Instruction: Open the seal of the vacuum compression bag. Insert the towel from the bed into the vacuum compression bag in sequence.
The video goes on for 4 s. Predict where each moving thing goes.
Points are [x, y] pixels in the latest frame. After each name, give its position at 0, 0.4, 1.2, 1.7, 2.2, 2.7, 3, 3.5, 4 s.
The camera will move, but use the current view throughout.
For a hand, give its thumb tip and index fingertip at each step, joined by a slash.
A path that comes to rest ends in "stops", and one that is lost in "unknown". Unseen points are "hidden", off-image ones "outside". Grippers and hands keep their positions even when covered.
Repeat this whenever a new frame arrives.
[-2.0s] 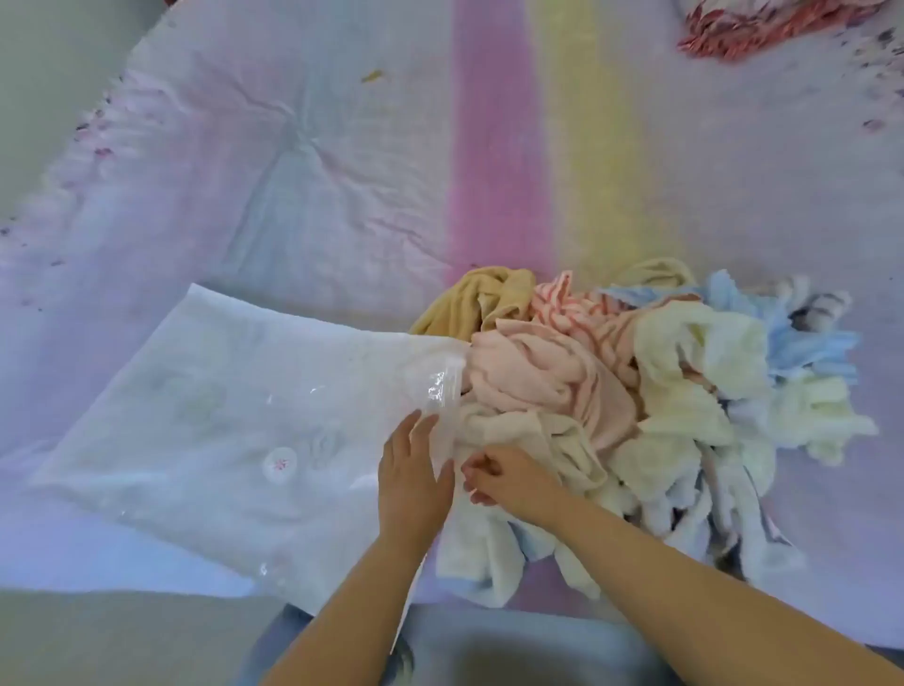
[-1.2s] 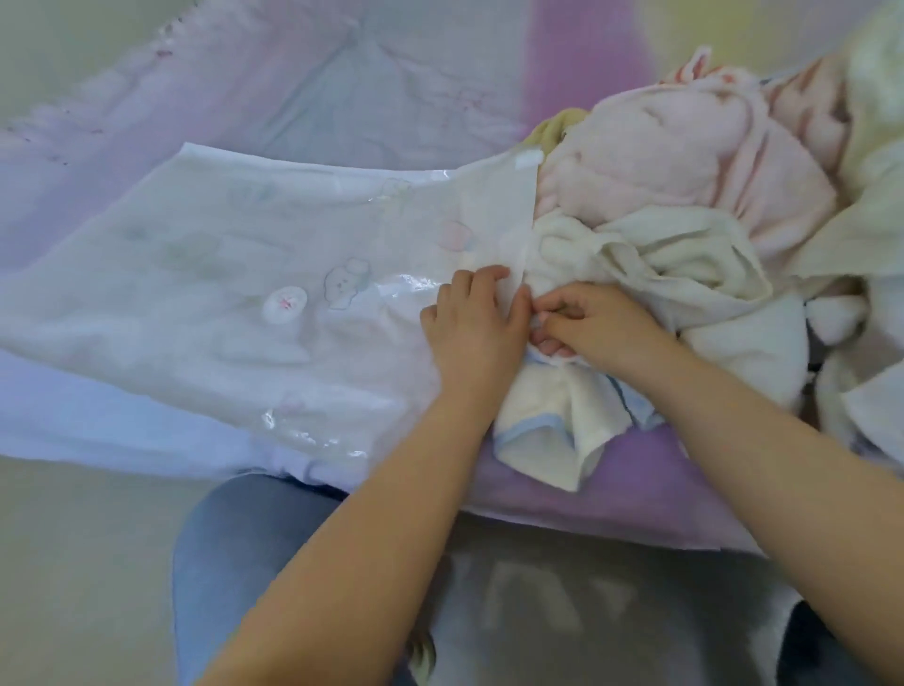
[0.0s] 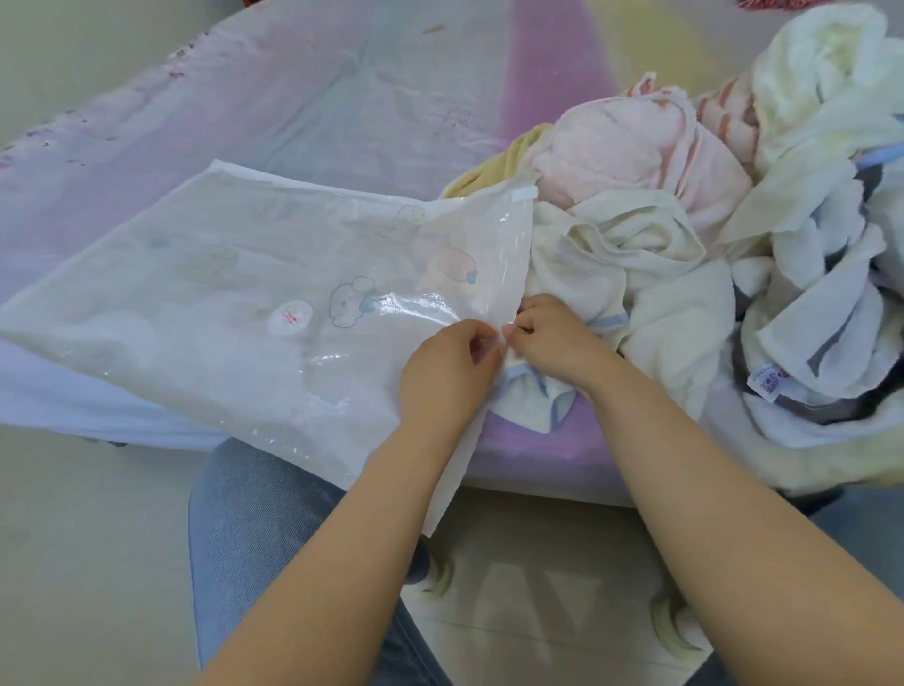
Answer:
clear vacuum compression bag: [297, 314] [299, 320] [287, 294] [185, 266] [228, 210] [211, 222] [219, 221] [231, 232] [231, 232]
white towel with blue stripes: [593, 276] [593, 276] [593, 276] [593, 276] [593, 276] [593, 276] [545, 263] [592, 238] [521, 273]
left hand: [494, 340]/[490, 334] [498, 337]/[498, 332] [395, 267]/[396, 267] [301, 183]/[320, 160] [171, 14]/outside [338, 225]/[301, 139] [321, 269]/[302, 197] [524, 354]/[555, 260] [434, 347]/[419, 285]
right hand: [508, 327]/[525, 356] [504, 332]/[507, 348] [513, 336]/[517, 351] [491, 281]/[509, 288] [398, 277]/[390, 277] [525, 248]/[580, 167] [540, 249]/[558, 237] [610, 228]/[598, 187] [529, 282]/[514, 258]

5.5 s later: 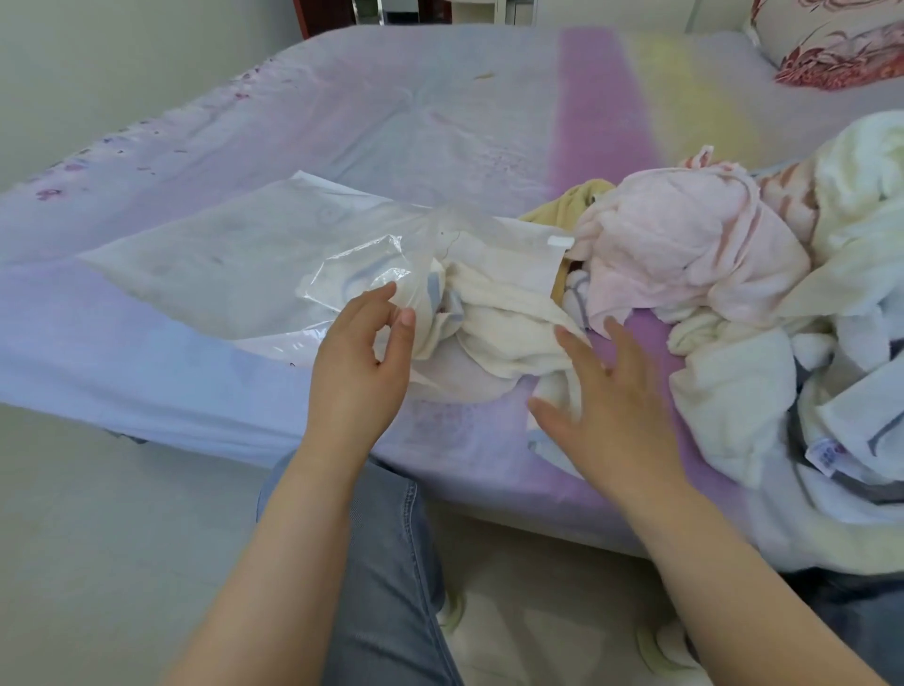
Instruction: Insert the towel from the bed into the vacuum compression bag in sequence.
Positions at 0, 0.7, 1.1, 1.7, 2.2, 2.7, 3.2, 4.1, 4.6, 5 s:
clear vacuum compression bag: [332, 276] [327, 284] [353, 300] [353, 305] [350, 307] [332, 291] [352, 282] [354, 282] [350, 288] [339, 294]
white towel with blue stripes: [473, 318] [332, 249] stops
small cream towel: [734, 396] [734, 396] [744, 380] [609, 390] [509, 355] [357, 275] [391, 279] stops
pale pink towel: [688, 240] [688, 240] [688, 240] [688, 240] [688, 240] [688, 240] [692, 249] [679, 282] [578, 377] [543, 359]
left hand: [402, 312]/[408, 310] [434, 322]/[434, 344] [505, 342]/[496, 338] [497, 352]/[496, 373] [450, 351]/[458, 363] [387, 330]/[400, 332] [450, 332]/[446, 354] [428, 314]/[441, 329] [453, 341]/[462, 354] [437, 353]/[446, 343]
right hand: [539, 399]/[561, 331] [536, 359]/[506, 348] [695, 424]/[742, 373] [561, 374]/[586, 355] [490, 351]/[507, 307] [394, 330]/[391, 339] [663, 215]/[663, 183] [615, 339]/[633, 305] [510, 351]/[530, 297] [567, 356]/[596, 317]

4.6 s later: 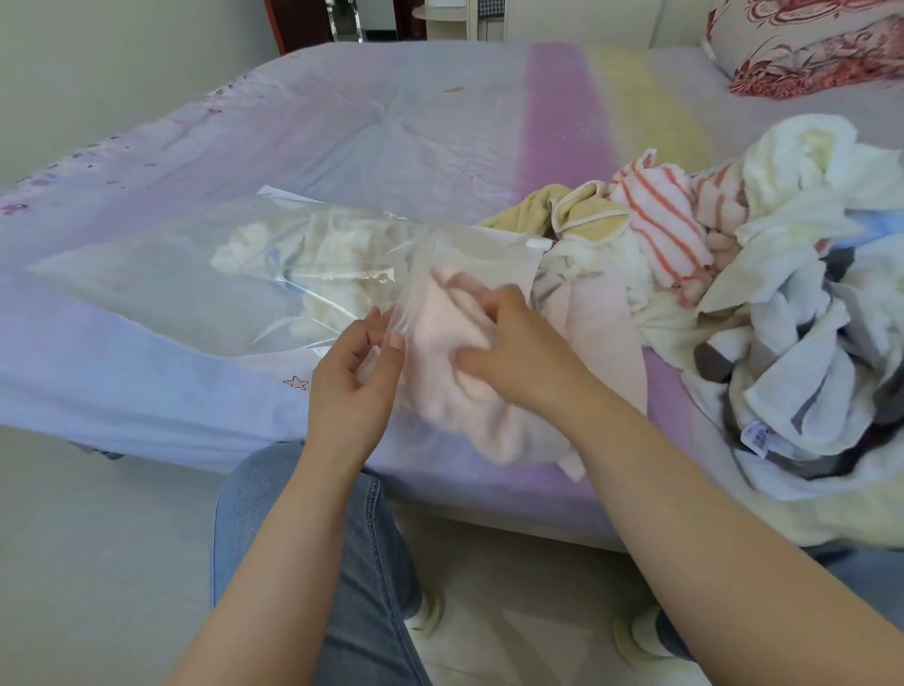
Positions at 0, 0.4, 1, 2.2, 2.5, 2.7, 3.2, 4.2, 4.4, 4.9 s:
clear vacuum compression bag: [290, 283] [283, 290] [283, 292] [299, 286] [318, 286] [333, 271] [353, 254] stops
pale pink towel: [508, 361] [489, 348] [461, 341] [379, 288] [390, 261] stops
white towel with lavender stripes: [547, 283] [547, 283] [547, 283] [547, 283] [547, 283] [547, 283] [514, 294] [524, 386] [529, 368] [480, 417]
left hand: [399, 334]/[407, 346] [384, 345]/[396, 338] [396, 352]/[397, 352] [376, 348]/[375, 363] [388, 375]/[335, 320] [384, 332]/[353, 284] [371, 316]/[363, 284] [504, 417]/[520, 348] [515, 375]/[540, 352] [454, 395]/[450, 367]
right hand: [458, 343]/[476, 292] [515, 348]/[544, 311] [488, 371]/[508, 346] [418, 340]/[393, 330] [483, 300]/[522, 242] [506, 302]/[500, 272] [506, 311]/[533, 294] unknown

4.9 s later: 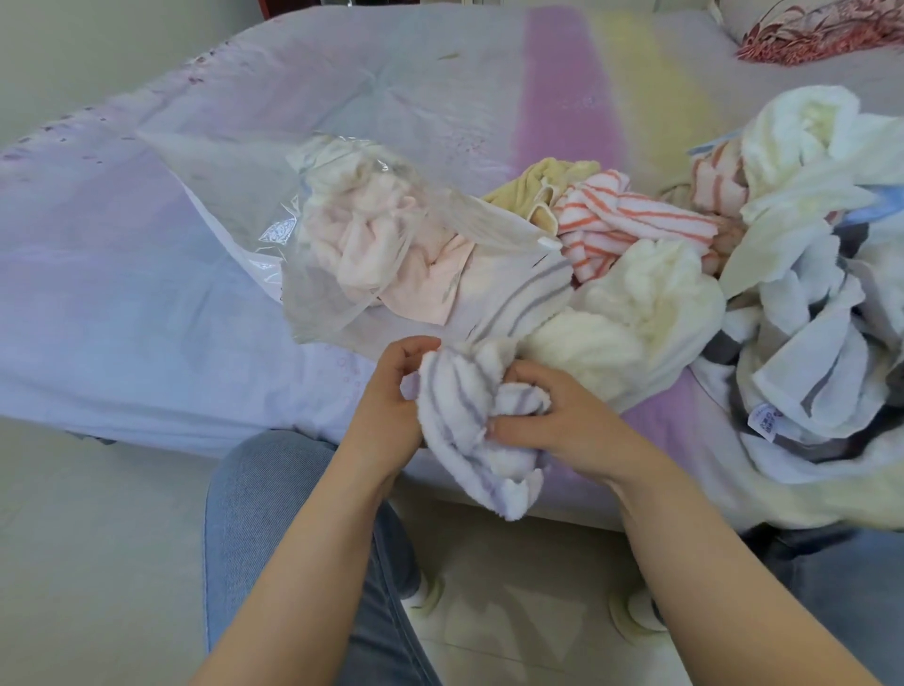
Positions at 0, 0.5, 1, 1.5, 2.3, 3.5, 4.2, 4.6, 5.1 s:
clear vacuum compression bag: [346, 238] [346, 238] [346, 238] [335, 245] [321, 257] [338, 259] [338, 259] [327, 256] [309, 267]
white towel with lavender stripes: [480, 410] [487, 428] [440, 380] [411, 307] [341, 285] [280, 238] stops
fluffy cream towel: [636, 322] [636, 322] [636, 322] [636, 322] [636, 322] [531, 385] [463, 379] [381, 311] [322, 317]
left hand: [451, 379]/[447, 351] [459, 410]/[486, 392] [409, 383]/[414, 362] [386, 344]/[393, 393] [346, 351]/[381, 398] [510, 407]/[497, 381] [436, 366]/[452, 365] [371, 368]/[398, 403] [369, 374]/[380, 401]
right hand: [482, 433]/[492, 415] [490, 451]/[491, 343] [479, 370]/[482, 341] [427, 362]/[439, 304] [365, 324]/[360, 330] [516, 363]/[549, 332] [473, 409]/[484, 332] [406, 275]/[464, 250] [409, 346]/[409, 309]

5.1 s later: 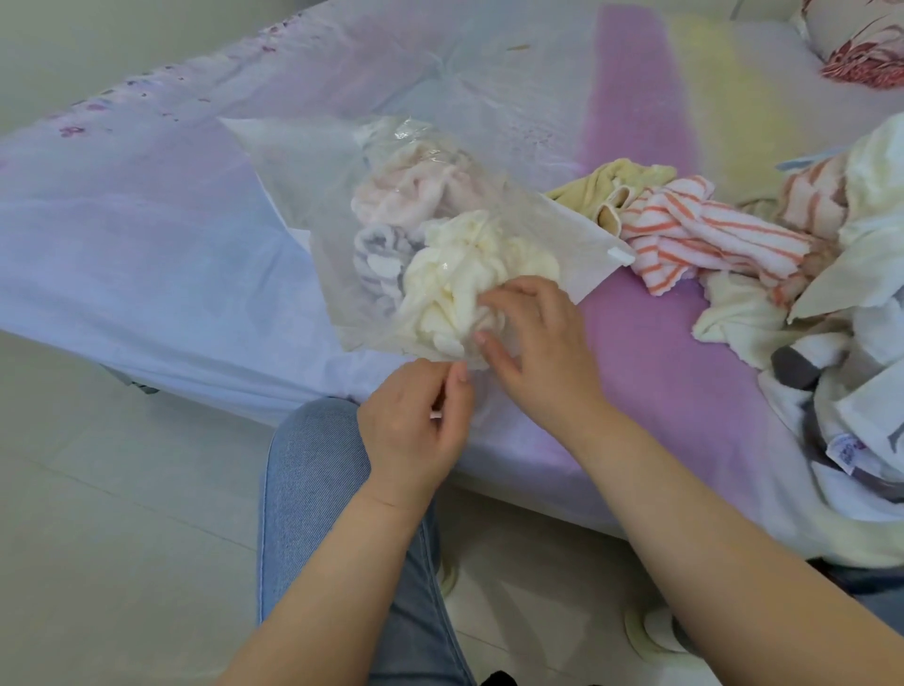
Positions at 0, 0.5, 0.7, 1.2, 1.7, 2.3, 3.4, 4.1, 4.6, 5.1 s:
clear vacuum compression bag: [410, 238] [432, 213] [441, 190] [440, 212] [444, 210] [435, 207] [436, 201] [441, 205] [443, 198] [438, 204]
fluffy cream towel: [466, 283] [510, 266] [507, 237] [476, 167] stops
white towel with orange stripes: [699, 233] [699, 233] [699, 233] [699, 233] [697, 243] [634, 293] [518, 248] [552, 217] stops
mustard yellow towel: [610, 192] [610, 192] [610, 192] [610, 192] [610, 192] [610, 192] [610, 192] [610, 192] [622, 213] [634, 313]
left hand: [452, 351]/[454, 380] [430, 215]/[456, 175] [456, 203]/[472, 177] [481, 220]/[502, 204] [485, 216]/[513, 200] [483, 230]/[511, 204] [459, 242]/[484, 211] [464, 213]/[486, 189] [434, 204]/[462, 179] [444, 213]/[468, 189]
right hand: [481, 330]/[486, 293] [489, 346]/[468, 305] [451, 278]/[437, 258] [575, 292]/[539, 273] [651, 276]/[648, 288] [473, 318]/[469, 289] [449, 310]/[429, 307] [646, 241]/[678, 231] [563, 279]/[562, 285] [656, 351]/[661, 372]

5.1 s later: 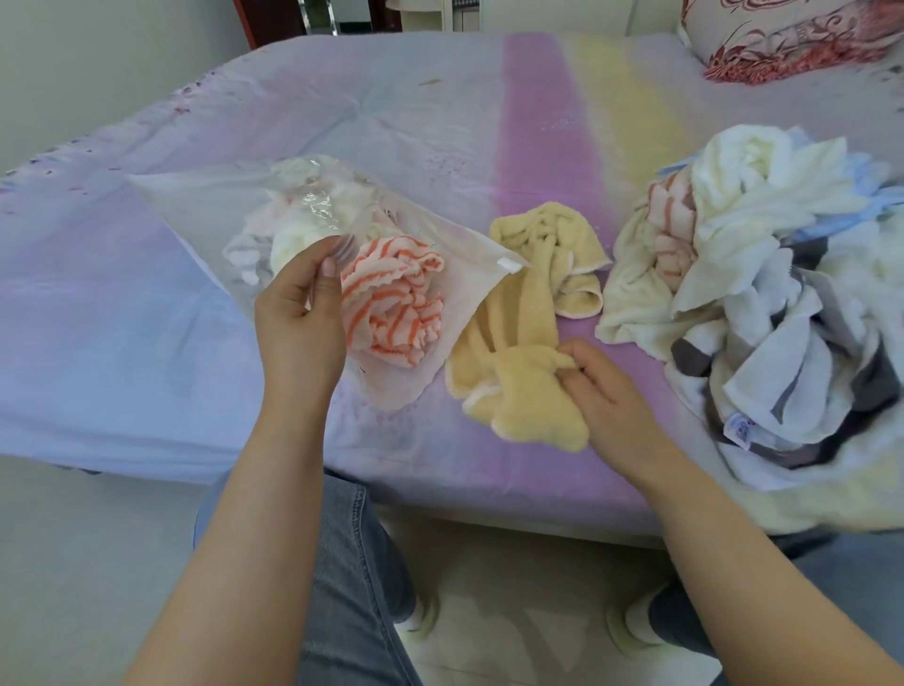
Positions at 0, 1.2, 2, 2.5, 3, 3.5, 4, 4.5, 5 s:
clear vacuum compression bag: [328, 255] [314, 256] [320, 270] [314, 266] [316, 270] [340, 269] [372, 269] stops
mustard yellow towel: [525, 332] [420, 367] [441, 334] [390, 307] [328, 287] [371, 290] stops
white towel with dark gray stripes: [777, 361] [777, 361] [777, 361] [777, 361] [777, 361] [777, 361] [783, 352] [725, 354] [652, 391]
left hand: [329, 265]/[346, 240] [350, 278]/[369, 258] [379, 311]/[389, 288] [336, 292]/[353, 271] [355, 307]/[373, 294] [404, 301]/[417, 280] [463, 303]/[479, 277] [464, 310]/[474, 287] [464, 313]/[473, 294]
right hand: [552, 364]/[556, 385] [400, 362]/[380, 337] [413, 378]/[406, 325] [342, 366]/[326, 347] [339, 347]/[328, 363] [485, 357]/[472, 351] [704, 371]/[775, 347] [648, 401]/[737, 348] [552, 464]/[563, 437]

